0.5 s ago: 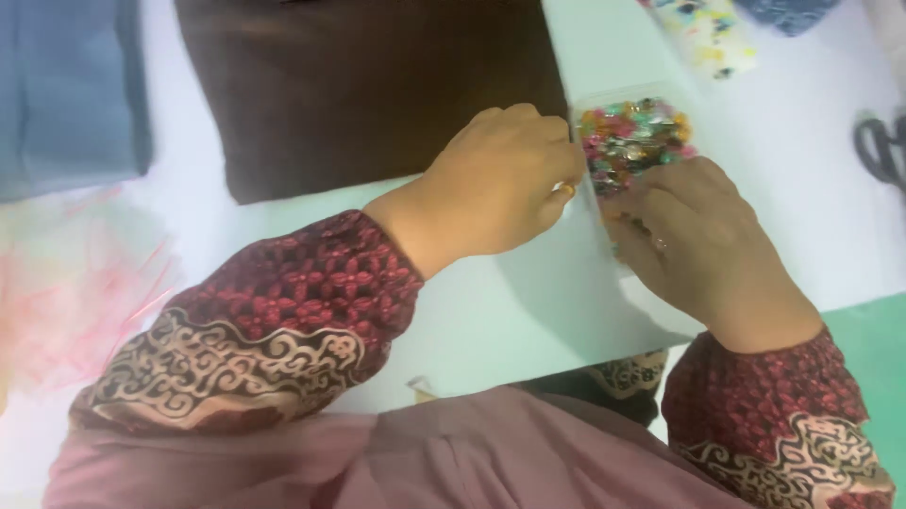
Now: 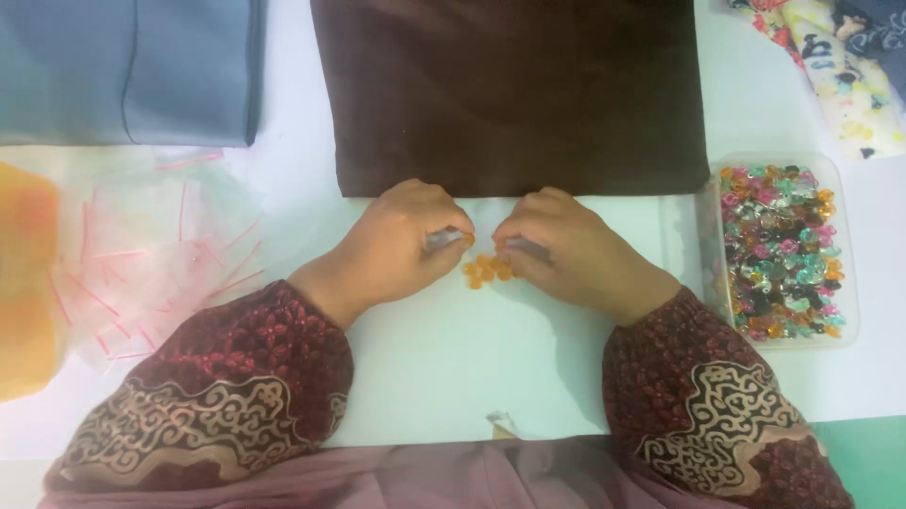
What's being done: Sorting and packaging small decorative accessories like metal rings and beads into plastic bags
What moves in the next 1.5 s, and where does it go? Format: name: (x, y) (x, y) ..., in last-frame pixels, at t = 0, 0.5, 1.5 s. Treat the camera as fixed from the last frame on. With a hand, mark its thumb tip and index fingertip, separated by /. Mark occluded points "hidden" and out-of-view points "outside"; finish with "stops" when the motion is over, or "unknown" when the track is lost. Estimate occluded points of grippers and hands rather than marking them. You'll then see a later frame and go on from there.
left hand: (463, 239)/(474, 235) (459, 255)/(454, 254) (455, 253)/(470, 252)
right hand: (504, 254)/(499, 248) (512, 243)/(500, 248) (524, 236)/(509, 245)

